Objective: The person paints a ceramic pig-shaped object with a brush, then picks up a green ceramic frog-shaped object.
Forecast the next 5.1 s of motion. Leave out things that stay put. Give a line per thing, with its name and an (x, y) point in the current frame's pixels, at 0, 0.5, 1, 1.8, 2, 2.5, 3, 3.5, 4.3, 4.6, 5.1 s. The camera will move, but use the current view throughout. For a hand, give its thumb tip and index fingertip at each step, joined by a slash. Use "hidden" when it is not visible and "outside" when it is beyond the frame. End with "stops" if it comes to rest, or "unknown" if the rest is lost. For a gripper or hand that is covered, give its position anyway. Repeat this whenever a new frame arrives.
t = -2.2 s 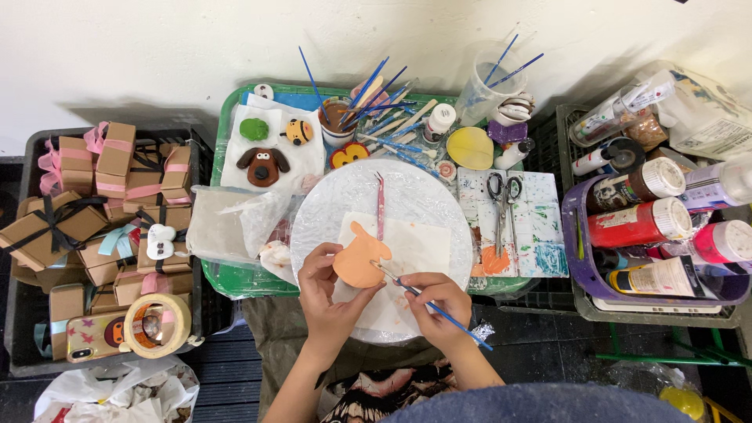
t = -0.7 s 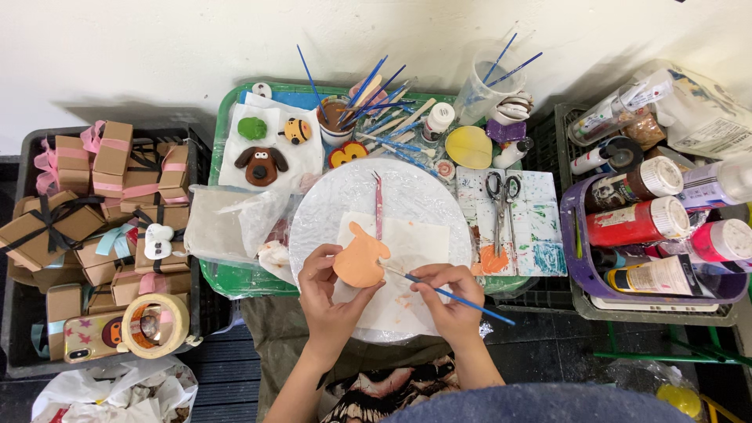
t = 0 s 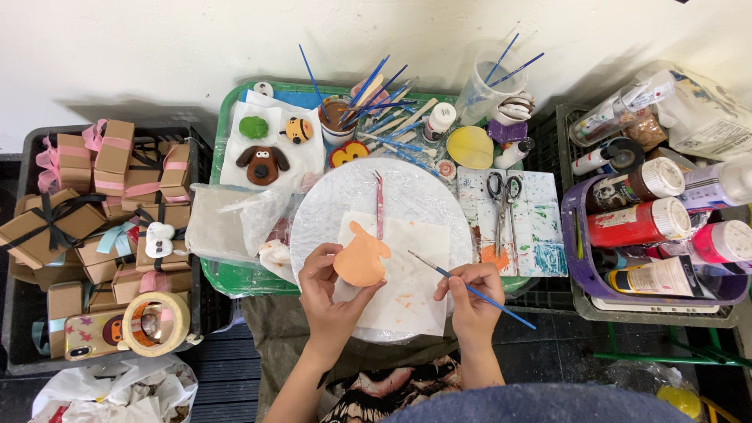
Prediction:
blue-handled paintbrush: (471, 289) (460, 286) (428, 291) (445, 265) (469, 264) (476, 266) (475, 265) (471, 281) (469, 276) (481, 269) (477, 269)
right hand: (454, 276)/(463, 278) (440, 279)/(445, 274) (404, 282)/(409, 277) (427, 256)/(428, 262) (464, 254)/(456, 260) (471, 257)/(464, 258) (473, 256)/(464, 260) (465, 272)/(460, 276) (469, 264)/(457, 269) (476, 259)/(471, 251) (470, 259)/(464, 254)

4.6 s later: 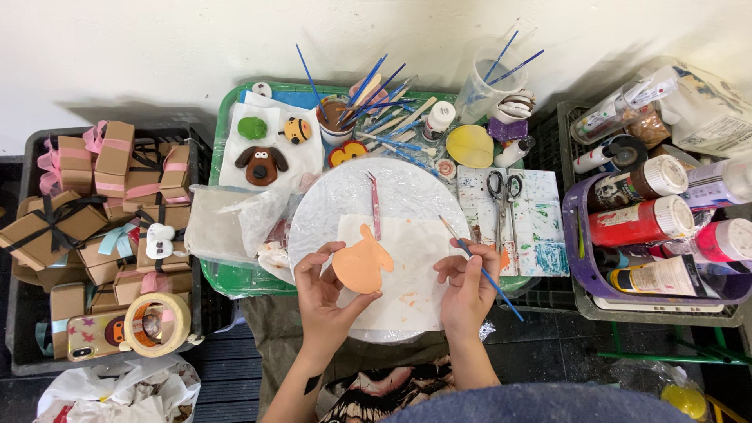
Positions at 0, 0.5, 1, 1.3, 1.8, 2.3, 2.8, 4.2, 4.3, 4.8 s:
peach ceramic pig figure: (361, 264) (361, 264) (369, 266) (368, 268) (376, 280) (367, 272) (384, 276) stops
blue-handled paintbrush: (482, 268) (478, 269) (426, 310) (500, 304) (523, 274) (523, 276) (505, 285) (449, 273) (443, 272) (468, 274)
left hand: (378, 294)/(332, 256) (377, 291)/(332, 259) (381, 294)/(341, 263) (380, 295)/(341, 264) (389, 311)/(346, 271) (382, 303)/(336, 266) (394, 306)/(357, 270) (391, 304)/(355, 270) stops
right hand: (477, 259)/(472, 251) (471, 258)/(465, 253) (400, 293)/(410, 291) (468, 276)/(470, 279) (505, 265)/(506, 270) (506, 271)/(507, 269) (489, 279)/(490, 276) (434, 272)/(438, 269) (428, 272)/(430, 269) (452, 271)/(454, 268)

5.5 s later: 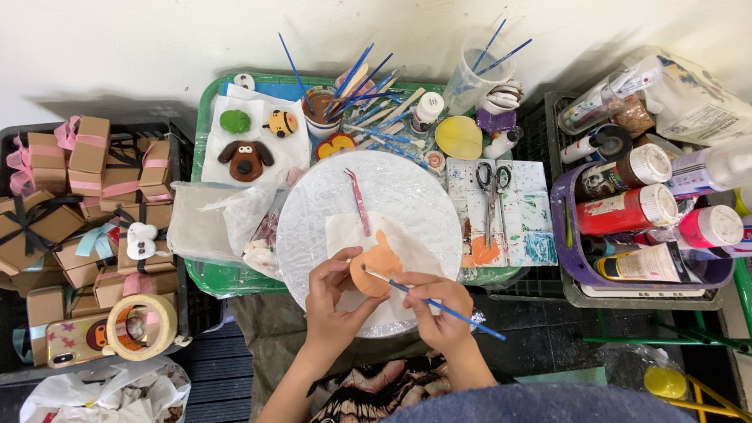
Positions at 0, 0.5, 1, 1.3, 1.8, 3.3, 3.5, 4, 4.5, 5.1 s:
peach ceramic pig figure: (375, 268) (376, 267) (373, 267) (374, 267) (372, 268) (319, 267) (326, 266) (378, 278) stops
blue-handled paintbrush: (435, 304) (446, 272) (446, 275) (435, 271) (495, 267) (516, 271) (530, 276) (466, 314) (440, 310) (431, 277)
left hand: (384, 296)/(348, 263) (386, 296)/(350, 264) (382, 295)/(346, 263) (383, 295)/(346, 265) (382, 295)/(346, 266) (337, 297)/(287, 266) (343, 297)/(293, 266) (384, 308)/(349, 275) (387, 309)/(353, 277) (388, 308)/(355, 275)
right hand: (411, 292)/(416, 291) (435, 268)/(439, 270) (428, 273)/(435, 271) (420, 271)/(426, 267) (480, 255)/(481, 259) (500, 265)/(499, 264) (514, 267)/(513, 266) (450, 310)/(443, 303) (425, 302)/(416, 296) (431, 271)/(428, 278)

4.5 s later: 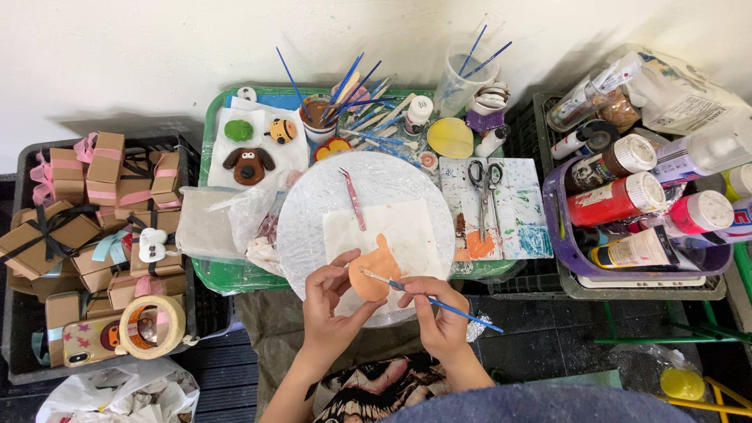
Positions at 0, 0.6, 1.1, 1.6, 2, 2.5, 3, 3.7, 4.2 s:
peach ceramic pig figure: (374, 271) (375, 271) (371, 270) (370, 269) (365, 267) (355, 265) (356, 266) (354, 266) (338, 262)
blue-handled paintbrush: (432, 301) (424, 270) (420, 269) (437, 290) (457, 278) (457, 286) (455, 277) (440, 293) (442, 264)
left hand: (380, 301)/(346, 270) (382, 300)/(348, 268) (380, 300)/(343, 271) (379, 300)/(342, 269) (374, 294)/(337, 266) (369, 294)/(326, 262) (370, 294)/(328, 264) (366, 293)/(326, 265) (349, 287)/(308, 264)
right hand: (418, 293)/(409, 288) (424, 263)/(422, 270) (421, 263)/(421, 273) (432, 288)/(429, 284) (458, 274)/(449, 273) (444, 278)/(448, 279) (447, 267)/(443, 269) (423, 285)/(413, 278) (428, 259)/(427, 259)

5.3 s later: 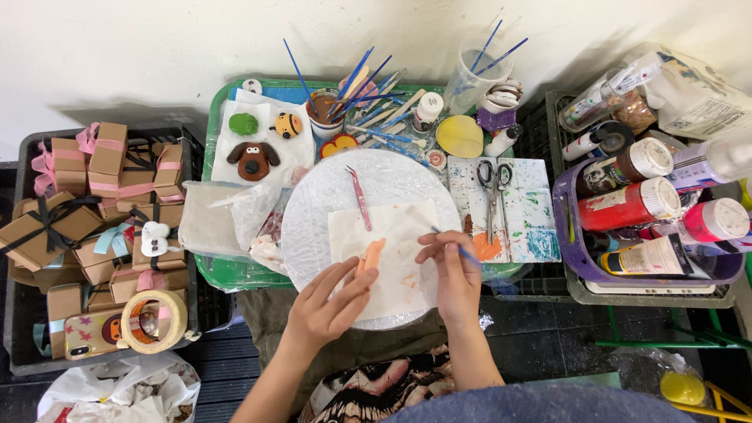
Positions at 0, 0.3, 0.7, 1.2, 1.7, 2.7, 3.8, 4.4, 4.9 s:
peach ceramic pig figure: (371, 257) (382, 260) (383, 254) (424, 264) (422, 259) (387, 264) (370, 265) (387, 277) (386, 277)
blue-handled paintbrush: (459, 249) (425, 272) (418, 268) (435, 254) (434, 254) (417, 253) (596, 279) (515, 267) (520, 268)
left hand: (357, 278)/(357, 291) (366, 278)/(368, 298) (373, 282)/(369, 290) (374, 294)/(349, 262) (367, 282)/(371, 274) (387, 292)/(393, 230) (378, 290)/(366, 232) (395, 296)/(366, 235) (395, 299)/(367, 238)
right hand: (451, 246)/(439, 243) (378, 305)/(418, 271) (368, 288)/(410, 267) (449, 286)/(419, 230) (453, 271)/(416, 228) (397, 261)/(405, 256) (625, 276)/(596, 262) (501, 262)/(503, 262) (506, 261)/(508, 261)

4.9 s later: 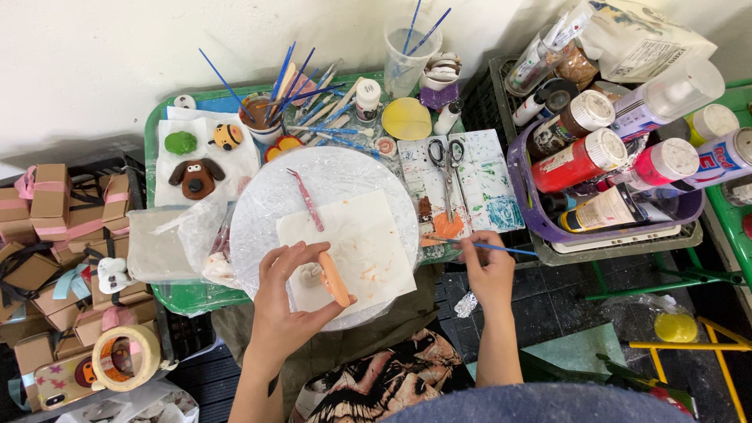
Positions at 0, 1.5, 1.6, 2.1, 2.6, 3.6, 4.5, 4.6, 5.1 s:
peach ceramic pig figure: (333, 278) (328, 281) (328, 281) (347, 283) (342, 276) (334, 270) stops
blue-handled paintbrush: (479, 244) (494, 234) (502, 234) (456, 288) (414, 317) (426, 321) (420, 303) stops
left hand: (349, 298)/(303, 243) (344, 301)/(300, 244) (344, 302)/(302, 242) (361, 306)/(328, 250) (357, 300)/(317, 241) (349, 295)/(315, 241) (343, 287)/(320, 241) (342, 287)/(318, 240) (339, 286)/(313, 239)
right hand: (465, 239)/(468, 239) (475, 230)/(479, 234) (480, 230)/(480, 234) (436, 277)/(432, 268) (393, 306)/(393, 299) (405, 308)/(402, 300) (402, 290)/(395, 287) (403, 296)/(396, 292) (400, 291)/(394, 286)

